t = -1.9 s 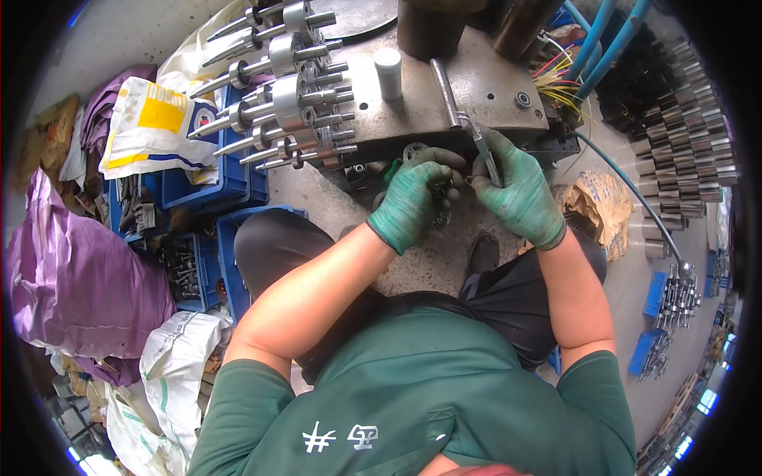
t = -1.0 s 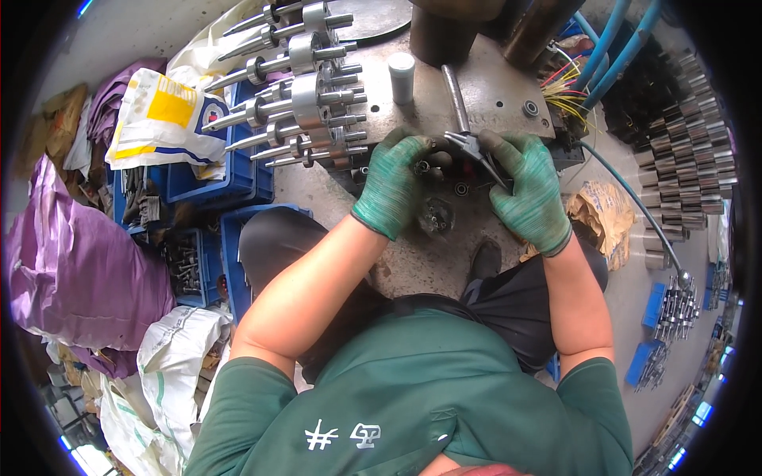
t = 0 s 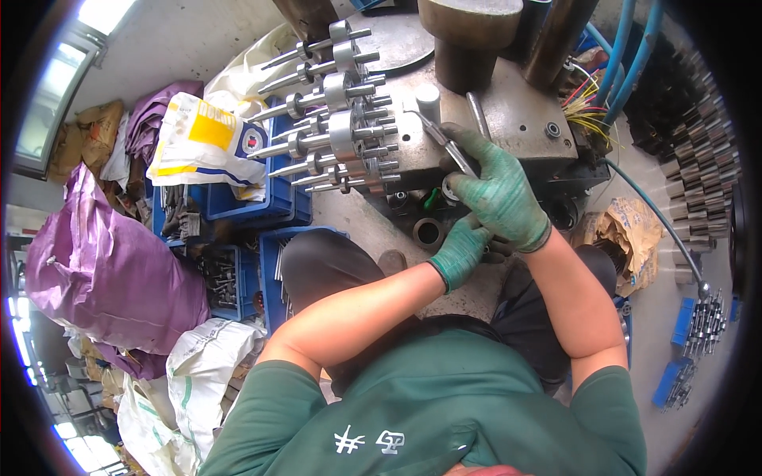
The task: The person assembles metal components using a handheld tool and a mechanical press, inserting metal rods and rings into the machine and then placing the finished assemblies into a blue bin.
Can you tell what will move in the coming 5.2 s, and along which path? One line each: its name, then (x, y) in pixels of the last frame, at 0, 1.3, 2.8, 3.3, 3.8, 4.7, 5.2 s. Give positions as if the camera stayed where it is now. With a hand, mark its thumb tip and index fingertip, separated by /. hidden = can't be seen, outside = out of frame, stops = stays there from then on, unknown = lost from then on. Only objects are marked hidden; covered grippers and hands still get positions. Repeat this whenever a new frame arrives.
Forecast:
metal snap ring pliers: (448, 144) (409, 122) (509, 165) (498, 186) (497, 183) (492, 146) (424, 145)
left hand: (496, 224)/(505, 223) (503, 221)/(499, 210) (456, 167)/(458, 167) (455, 173)/(458, 172) (457, 169)/(461, 172) (471, 197)/(474, 196) (500, 243)/(502, 238)
right hand: (459, 183)/(443, 141) (417, 149)/(409, 105) (535, 203)/(519, 151) (534, 208)/(510, 171) (529, 209)/(508, 169) (509, 182)/(495, 136) (436, 172)/(420, 133)

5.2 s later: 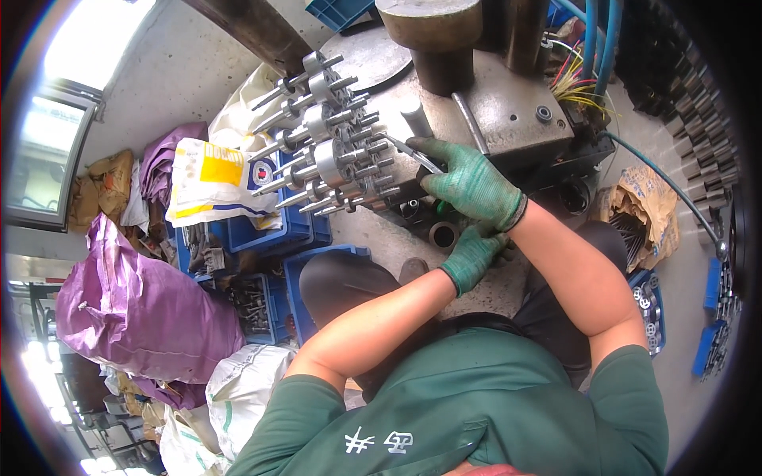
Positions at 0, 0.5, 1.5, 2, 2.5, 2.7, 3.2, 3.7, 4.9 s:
metal snap ring pliers: (416, 155) (411, 152) (481, 139) (482, 180) (479, 184) (482, 169) (428, 167) (417, 163) (510, 161)
handful of small dark snap rings: hidden hidden hidden (444, 198) (446, 201) (449, 203) hidden hidden (466, 194)
left hand: (510, 236)/(512, 232) (503, 228)/(507, 228) (486, 204)/(490, 205) (434, 173)/(438, 171) (441, 174)/(444, 176) (442, 177)/(447, 177) (504, 226)/(503, 210) (501, 234)/(505, 223) (464, 183)/(464, 177)
right hand: (430, 179)/(410, 144) (429, 176)/(405, 145) (493, 189)/(477, 126) (522, 197)/(492, 165) (516, 193)/(487, 168) (515, 193)/(489, 158) (446, 194)/(430, 160) (436, 191)/(417, 161) (519, 199)/(509, 142)

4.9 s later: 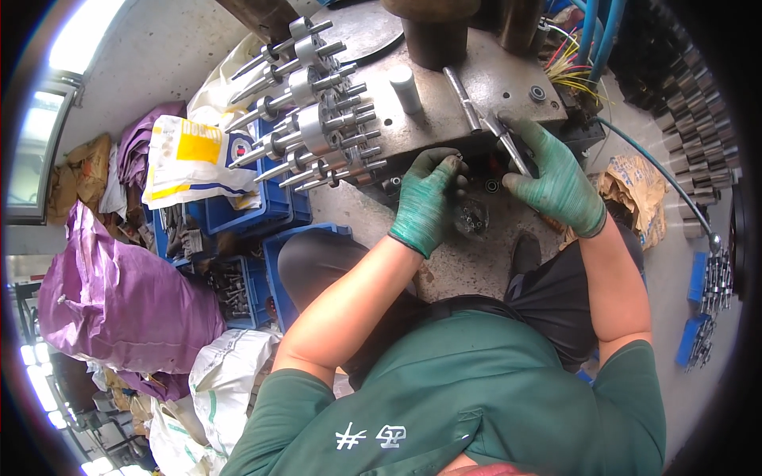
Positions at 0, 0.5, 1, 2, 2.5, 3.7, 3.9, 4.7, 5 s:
metal snap ring pliers: (504, 137) (484, 159) (480, 161) (413, 151) (405, 151) (503, 139) (501, 144) (498, 150) (504, 144)
handful of small dark snap rings: (455, 170) (442, 172) (441, 176) hidden hidden (480, 178) (482, 180) (489, 184) (489, 184)
left hand: (453, 158)/(453, 153) (437, 153)/(439, 152) (436, 153)/(441, 153) (490, 208)/(491, 192) (475, 195)/(483, 189) (473, 173)/(474, 166) (476, 177)/(476, 170) (481, 179)/(486, 178) (482, 180)/(485, 176)
right hand: (512, 176)/(504, 117) (523, 172)/(496, 144) (519, 172)/(490, 145) (420, 177)/(411, 151) (417, 176)/(406, 148) (496, 176)/(488, 150) (496, 179)/(489, 158) stops

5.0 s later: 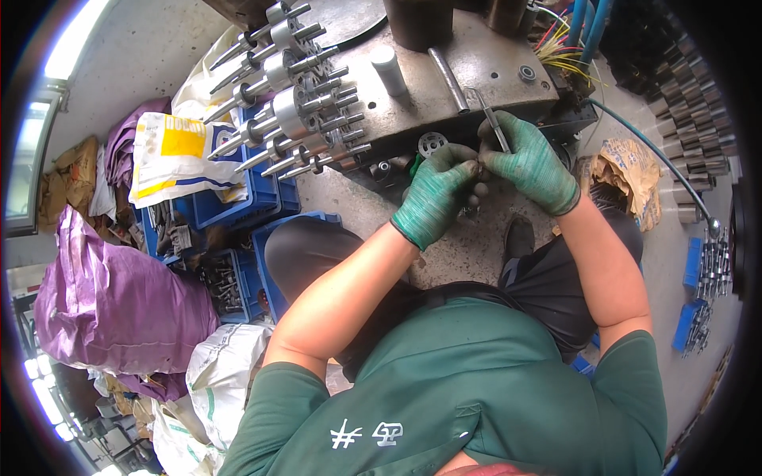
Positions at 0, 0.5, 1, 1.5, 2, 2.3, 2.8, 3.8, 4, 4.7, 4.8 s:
metal snap ring pliers: (494, 124) (496, 128) (491, 126) (486, 120) (465, 132) (460, 137) (469, 111) (368, 52) (371, 50) (360, 60) (355, 58)
handful of small dark snap rings: (479, 165) (480, 164) (462, 177) (467, 164) (416, 149) (419, 150) (435, 162) hidden hidden hidden hidden
left hand: (471, 162)/(475, 157) (468, 156)/(475, 153) (458, 156)/(466, 151) (464, 155)/(469, 152) (409, 126)/(410, 125) (412, 130)/(413, 127) (435, 147)/(438, 133) (477, 184)/(487, 181) (479, 186)/(486, 183) (485, 189)/(487, 185) (486, 186)/(489, 185)
right hand: (487, 157)/(479, 137) (491, 162)/(481, 141) (489, 161)/(472, 129) (476, 154)/(473, 121) (506, 160)/(476, 115) (501, 158)/(469, 122) (498, 143)/(469, 95) (394, 86)/(366, 54) (394, 79)/(364, 49) (372, 88)/(358, 47) (370, 85)/(342, 71)

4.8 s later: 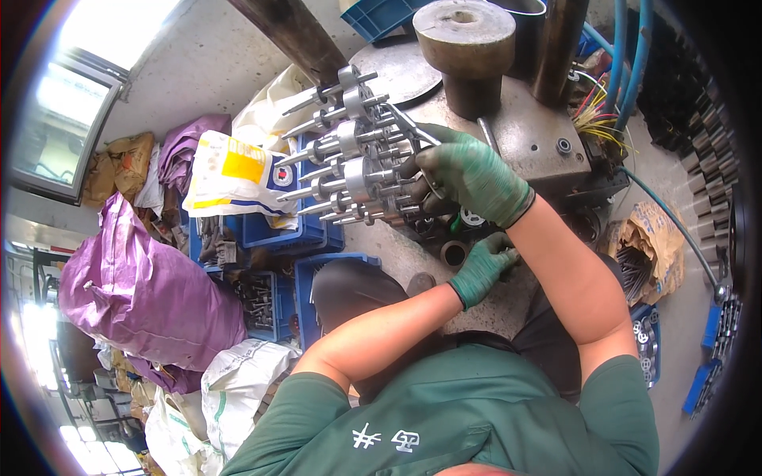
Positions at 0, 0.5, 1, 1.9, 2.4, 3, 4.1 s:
metal snap ring pliers: (414, 130) (531, 150) (521, 199) (519, 196) (523, 197) (524, 192) (494, 204)
handful of small dark snap rings: hidden (498, 231) (509, 224) (504, 224) (508, 230) (509, 225) (461, 212)
left hand: (517, 251)/(520, 250) (497, 221)/(503, 214) (501, 222)/(500, 214) (498, 222)/(503, 214) (502, 229)/(509, 220) (504, 224)/(504, 219) (458, 192)/(460, 189)
right hand: (426, 160)/(402, 138) (518, 196)/(515, 169) (522, 226)/(521, 206) (513, 222)/(510, 202) (519, 230)/(514, 210) (512, 223)/(512, 200) (531, 231)/(506, 193)

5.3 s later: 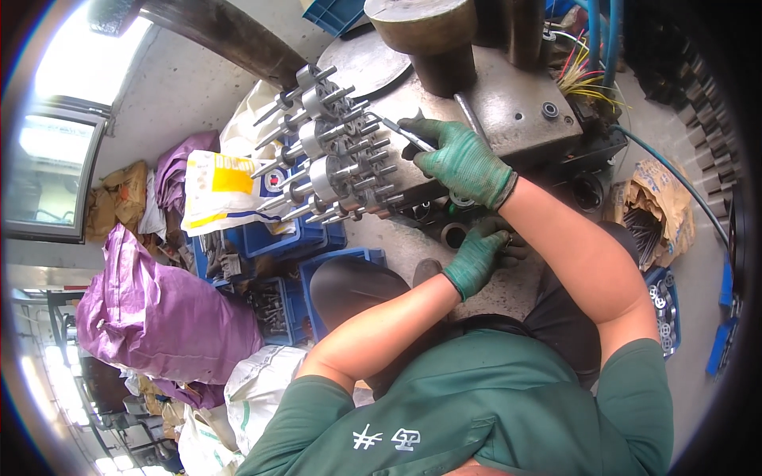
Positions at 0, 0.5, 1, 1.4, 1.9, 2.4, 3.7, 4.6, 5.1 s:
metal snap ring pliers: (405, 133) (405, 129) (399, 140) (409, 131) (506, 151) (525, 172) (516, 183) (503, 166) (489, 186)
handful of small dark snap rings: hidden hidden hidden hidden (488, 217) (503, 210) (507, 220) (449, 192) (453, 196)
left hand: (509, 231)/(515, 223) (511, 238)/(517, 230) (516, 235)/(520, 233) (516, 233)/(520, 232) (490, 206)/(488, 201) (498, 207)/(500, 195) (502, 218)/(507, 208) (443, 171)/(448, 173) (446, 180)/(446, 178)
right hand: (419, 160)/(400, 131) (422, 150)/(400, 125) (408, 160)/(392, 120) (413, 164)/(414, 112) (497, 190)/(493, 161) (517, 209)/(513, 184) (525, 208)/(519, 185) (526, 206)/(509, 148) (526, 213)/(499, 176)

